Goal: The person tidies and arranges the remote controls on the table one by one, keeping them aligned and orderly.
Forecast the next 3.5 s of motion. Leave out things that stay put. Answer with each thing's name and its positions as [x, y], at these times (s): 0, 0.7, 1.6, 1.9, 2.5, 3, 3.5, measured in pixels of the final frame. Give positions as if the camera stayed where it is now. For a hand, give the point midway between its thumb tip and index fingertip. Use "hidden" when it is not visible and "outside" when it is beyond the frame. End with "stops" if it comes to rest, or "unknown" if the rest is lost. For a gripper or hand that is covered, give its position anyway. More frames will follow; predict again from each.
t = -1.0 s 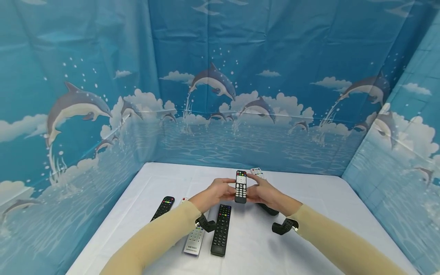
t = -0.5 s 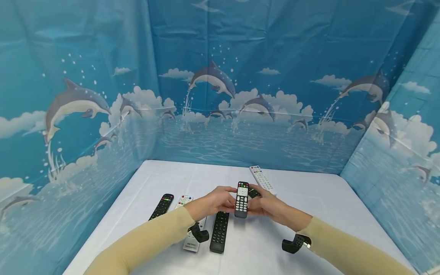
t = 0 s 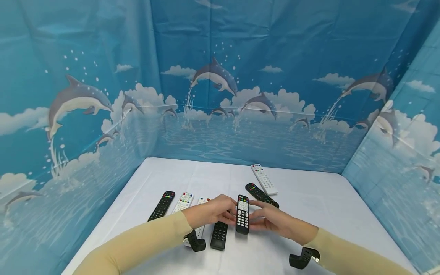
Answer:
black remote with white buttons: [243, 214] [243, 223] [240, 227] stops
left hand: [244, 209] [245, 218] [243, 221] [243, 222] [243, 221] [242, 220] [243, 210]
right hand: [256, 209] [258, 219] [256, 224] [256, 224] [256, 224] [256, 224] [261, 216]

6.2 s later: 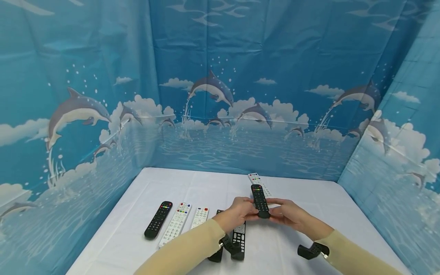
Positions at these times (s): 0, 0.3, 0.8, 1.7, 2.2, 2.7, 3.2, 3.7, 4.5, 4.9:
rounded black remote: [260, 201] [261, 204] [262, 216] [261, 235] [260, 238] stops
left hand: [264, 206] [263, 207] [264, 220] [262, 238] [262, 233] [263, 234] [260, 227] [260, 227] [257, 188] [252, 184]
right hand: [275, 207] [276, 207] [277, 218] [278, 238] [278, 235] [277, 237] [278, 236] [278, 235] [282, 194] [283, 183]

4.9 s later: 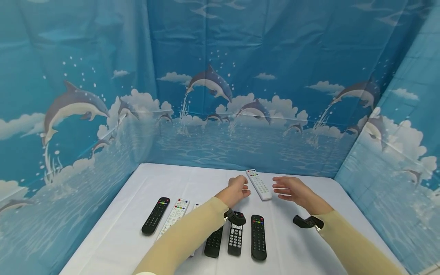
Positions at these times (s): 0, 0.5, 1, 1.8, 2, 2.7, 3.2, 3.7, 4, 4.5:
white remote with colored buttons: [258, 184] [258, 184] [260, 185] [261, 185] [260, 184] [263, 182] [271, 188] [280, 203] [284, 217] hidden
left hand: [250, 181] [255, 179] [260, 183] [264, 187] [264, 187] [266, 183] [274, 189] [282, 203] [286, 218] unknown
right hand: [281, 180] [279, 178] [277, 181] [273, 186] [273, 185] [277, 183] [285, 188] [294, 201] [298, 214] unknown

